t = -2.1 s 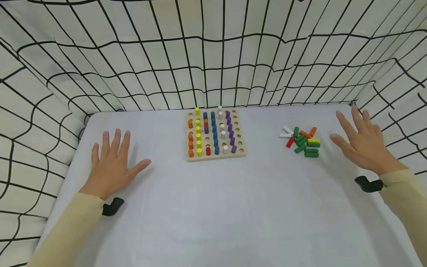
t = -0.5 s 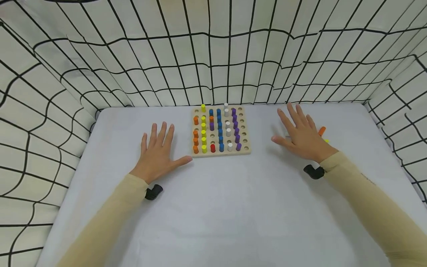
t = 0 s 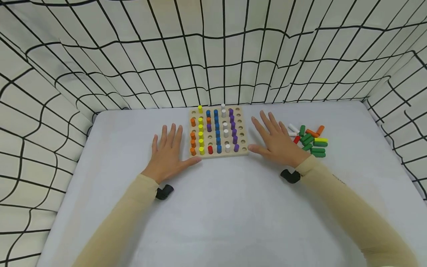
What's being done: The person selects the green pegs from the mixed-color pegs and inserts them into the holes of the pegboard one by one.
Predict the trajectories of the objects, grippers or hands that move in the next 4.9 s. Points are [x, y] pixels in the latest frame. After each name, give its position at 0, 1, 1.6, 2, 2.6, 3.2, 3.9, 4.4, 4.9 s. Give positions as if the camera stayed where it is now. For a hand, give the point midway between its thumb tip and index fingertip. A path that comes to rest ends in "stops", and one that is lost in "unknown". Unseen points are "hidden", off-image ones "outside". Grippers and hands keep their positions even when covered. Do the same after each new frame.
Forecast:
wooden pegboard with colored pegs: [218, 132] [218, 132] [217, 132] [217, 133] [219, 141] [222, 149] [224, 160] stops
right hand: [243, 133] [231, 141] [222, 147] [221, 148] unknown

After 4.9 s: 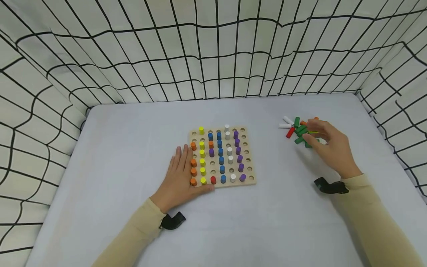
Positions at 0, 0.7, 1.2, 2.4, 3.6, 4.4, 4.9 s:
green peg: [308, 145] [308, 145] [311, 149] [305, 149] [276, 127] [256, 120] [251, 119]
right hand: [295, 130] [306, 141] [306, 145] [295, 151] [268, 124] [250, 116] [244, 115]

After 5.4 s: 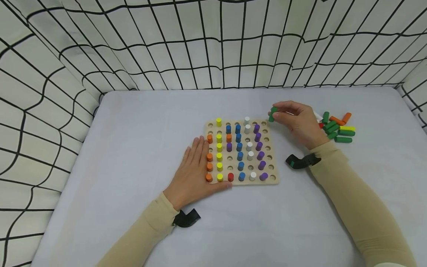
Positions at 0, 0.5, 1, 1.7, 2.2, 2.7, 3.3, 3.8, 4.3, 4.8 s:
green peg: [273, 114] [269, 117] [266, 119] stops
right hand: [264, 111] [261, 114] [258, 117] [257, 119] [257, 119] [262, 115] [299, 111] [326, 122] [335, 131] [339, 135]

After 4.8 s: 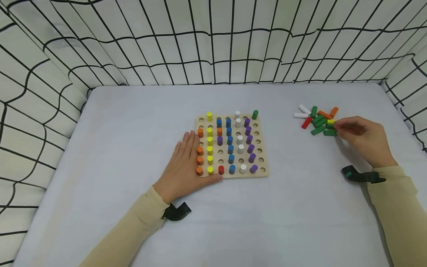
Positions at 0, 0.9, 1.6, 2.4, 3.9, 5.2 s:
green peg: [330, 133] [331, 136] [329, 140] [328, 137] [294, 124] [263, 120]
right hand: [327, 129] [322, 136] [318, 141] [315, 137] [284, 122] [256, 119]

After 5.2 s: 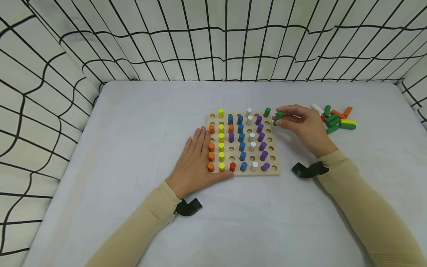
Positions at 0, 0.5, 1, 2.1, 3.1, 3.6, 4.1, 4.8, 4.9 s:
green peg: [278, 118] [276, 119] [271, 117] [269, 119] stops
right hand: [268, 117] [265, 118] [262, 117] [259, 119] [258, 121] [263, 117] [274, 111] [314, 104] [320, 105]

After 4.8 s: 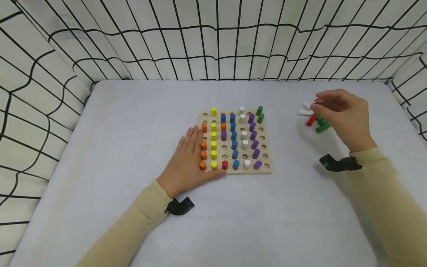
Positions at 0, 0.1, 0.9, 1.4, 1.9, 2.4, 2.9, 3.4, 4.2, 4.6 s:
right hand: [305, 102] [312, 103] [326, 115] [333, 118] [332, 121] [331, 123] [328, 128] [323, 130] [329, 122] [332, 117]

